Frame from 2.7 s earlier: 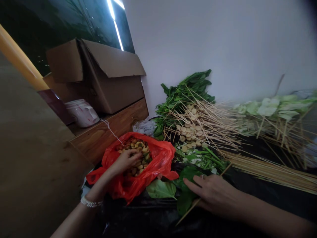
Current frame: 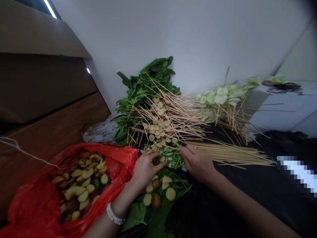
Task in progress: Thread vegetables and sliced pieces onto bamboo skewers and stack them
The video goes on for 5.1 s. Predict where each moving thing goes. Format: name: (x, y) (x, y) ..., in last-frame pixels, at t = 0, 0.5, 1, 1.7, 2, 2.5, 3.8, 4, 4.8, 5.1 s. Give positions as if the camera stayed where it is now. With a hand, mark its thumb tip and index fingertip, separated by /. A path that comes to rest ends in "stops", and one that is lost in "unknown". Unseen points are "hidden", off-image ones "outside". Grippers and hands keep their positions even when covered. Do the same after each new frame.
bamboo skewer: (208, 155) (202, 162) (203, 163) (201, 166) (201, 166) (202, 169) (201, 172) (199, 172) (197, 176) (197, 176)
potato slice: (157, 161) (155, 152) (154, 154) (150, 153) (150, 154) (147, 152) (149, 153) (150, 153) (152, 155) (152, 155)
left hand: (166, 162)/(163, 157) (153, 154)/(152, 152) (152, 153)/(155, 148) (151, 153)/(153, 151) (152, 154)/(154, 146) (147, 151)/(149, 146) (151, 153)/(152, 149) (151, 153)/(152, 152) (154, 155)/(156, 153) (154, 156)/(156, 154)
right hand: (182, 153)/(178, 149) (184, 158)/(174, 150) (182, 160)/(172, 153) (183, 160)/(173, 154) (182, 161)/(172, 154) (181, 162)/(171, 156) (180, 165)/(169, 159) (180, 167)/(169, 160) (177, 168)/(166, 165) (175, 168)/(166, 166)

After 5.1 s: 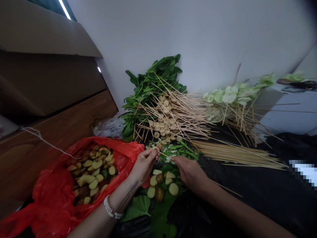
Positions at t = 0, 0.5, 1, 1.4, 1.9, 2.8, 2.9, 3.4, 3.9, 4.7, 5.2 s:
bamboo skewer: (200, 174) (201, 172) (205, 166) (205, 166) (204, 167) (203, 169) (203, 169) (202, 169) (204, 171) (202, 174) (200, 175)
potato slice: (157, 150) (166, 156) (173, 148) (173, 148) (173, 150) (171, 153) (171, 153) (170, 154) (170, 155) (169, 156) (169, 158)
small potato slice: (169, 181) (169, 181) (169, 181) (168, 167) (158, 151) (154, 147) (154, 147) (154, 149) (155, 149) (156, 150) (157, 152)
left hand: (159, 151)/(160, 149) (166, 156)/(167, 161) (172, 178)/(172, 173) (169, 166)/(170, 170) (158, 150)/(157, 150) (154, 148)/(154, 141) (154, 148)/(154, 142) (154, 148)/(155, 143) (156, 149)/(155, 145) (158, 151)/(158, 152) (160, 152)/(160, 154)
right hand: (179, 164)/(169, 162) (176, 165)/(168, 160) (186, 157)/(177, 151) (185, 157)/(177, 151) (185, 158)/(176, 153) (184, 161)/(174, 155) (183, 161)/(174, 155) (183, 161)/(173, 155) (182, 162)/(173, 156) (181, 164)/(172, 162) (177, 163)/(172, 168)

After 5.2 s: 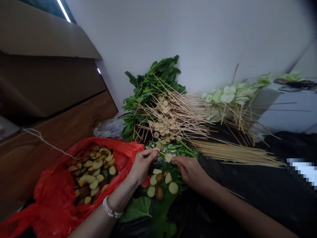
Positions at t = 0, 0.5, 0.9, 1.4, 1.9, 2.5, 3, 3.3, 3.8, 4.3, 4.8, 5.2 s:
bamboo skewer: (200, 174) (195, 171) (198, 160) (198, 161) (196, 165) (196, 167) (198, 168) (197, 169) (197, 173) (197, 173) (196, 161) (196, 161)
potato slice: (169, 157) (166, 157) (172, 143) (172, 143) (169, 148) (166, 152) (166, 153) (166, 153) (165, 156) (165, 156) (172, 144) (172, 144)
small potato slice: (157, 151) (160, 153) (167, 139) (166, 139) (163, 145) (160, 150) (160, 150) (160, 151) (159, 154) (159, 154) (166, 140) (166, 140)
wedge-shaped potato slice: (168, 178) (168, 178) (168, 178) (167, 168) (153, 147) (150, 143) (152, 144) (153, 146) (153, 150) (154, 150) (160, 136) (160, 136)
left hand: (159, 152)/(159, 153) (162, 153)/(161, 154) (173, 174)/(173, 168) (170, 175)/(172, 167) (153, 148)/(153, 140) (150, 145)/(150, 140) (152, 146)/(151, 141) (152, 147)/(153, 140) (154, 147)/(156, 145) (156, 149)/(158, 147) (169, 166)/(167, 158) (175, 198)/(178, 186)
right hand: (177, 163)/(172, 167) (174, 161)/(169, 164) (183, 152)/(177, 150) (184, 152)/(177, 150) (181, 157)/(173, 154) (179, 160)/(171, 158) (180, 161)/(172, 159) (179, 161)/(171, 159) (178, 164)/(170, 162) (177, 164)/(171, 167) (183, 153)/(176, 152) (183, 152)/(176, 152)

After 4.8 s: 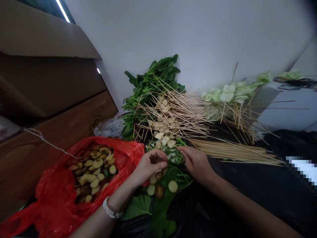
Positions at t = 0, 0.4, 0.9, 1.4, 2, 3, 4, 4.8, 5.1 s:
bamboo skewer: (195, 160) (195, 160) (193, 164) (189, 171) (189, 169) (192, 169) (192, 172) (197, 166) (198, 165)
potato slice: (171, 143) (171, 143) (170, 145) (162, 154) (166, 157) (167, 156) (167, 158) (174, 149) (174, 148)
small potato slice: (165, 139) (165, 139) (163, 141) (156, 152) (155, 152) (160, 152) (161, 154) (169, 146) (169, 145)
wedge-shaped potato slice: (159, 136) (159, 135) (157, 137) (149, 149) (148, 148) (152, 146) (156, 150) (163, 143) (164, 142)
round potato end piece: (173, 186) (172, 186) (167, 172) stops
left hand: (168, 165)/(166, 157) (174, 197)/(178, 184) (167, 162)/(167, 154) (165, 157)/(164, 154) (163, 157)/(163, 149) (151, 146)/(156, 143) (155, 149)/(156, 146) (163, 158)/(163, 154) (157, 170)/(161, 169)
right hand: (182, 152)/(175, 151) (182, 151)/(176, 151) (180, 154)/(173, 153) (173, 163)/(168, 168) (173, 162)/(168, 167) (174, 160)/(168, 163) (174, 163)/(169, 167) (179, 155)/(173, 156) (180, 154)/(174, 155)

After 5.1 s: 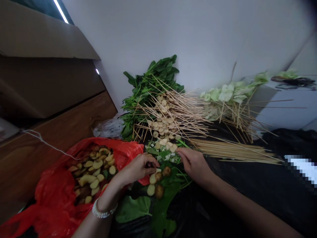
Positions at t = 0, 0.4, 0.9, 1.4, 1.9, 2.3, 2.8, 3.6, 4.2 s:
bamboo skewer: (197, 165) (197, 165) (196, 165) (194, 169) (194, 170) (193, 170) (192, 172) (193, 130) (185, 120)
potato slice: (173, 148) (173, 148) (173, 149) (169, 155) (169, 155) (168, 156) (167, 157) (176, 125) (170, 116)
small potato slice: (169, 145) (168, 146) (168, 146) (164, 152) (164, 153) (163, 154) (163, 155) (172, 124) (167, 114)
wedge-shaped potato slice: (163, 141) (163, 142) (162, 143) (159, 149) (159, 150) (158, 151) (158, 152) (167, 121) (164, 112)
small pale potato piece: (158, 170) (157, 170) (156, 151) (148, 142) (151, 143) (150, 144) (152, 147) (163, 119) (160, 110)
left hand: (157, 170)/(161, 169) (156, 172)/(161, 171) (157, 153)/(155, 151) (148, 144)/(147, 141) (150, 146)/(149, 142) (150, 146)/(151, 144) (154, 148)/(154, 146) (151, 145)/(151, 139) (158, 150)/(158, 147)
right hand: (180, 153)/(174, 155) (180, 154)/(174, 154) (179, 154)/(174, 155) (176, 159)/(171, 161) (175, 160)/(170, 162) (175, 160)/(170, 163) (174, 161)/(169, 167) (197, 135)/(191, 135) (185, 122)/(180, 122)

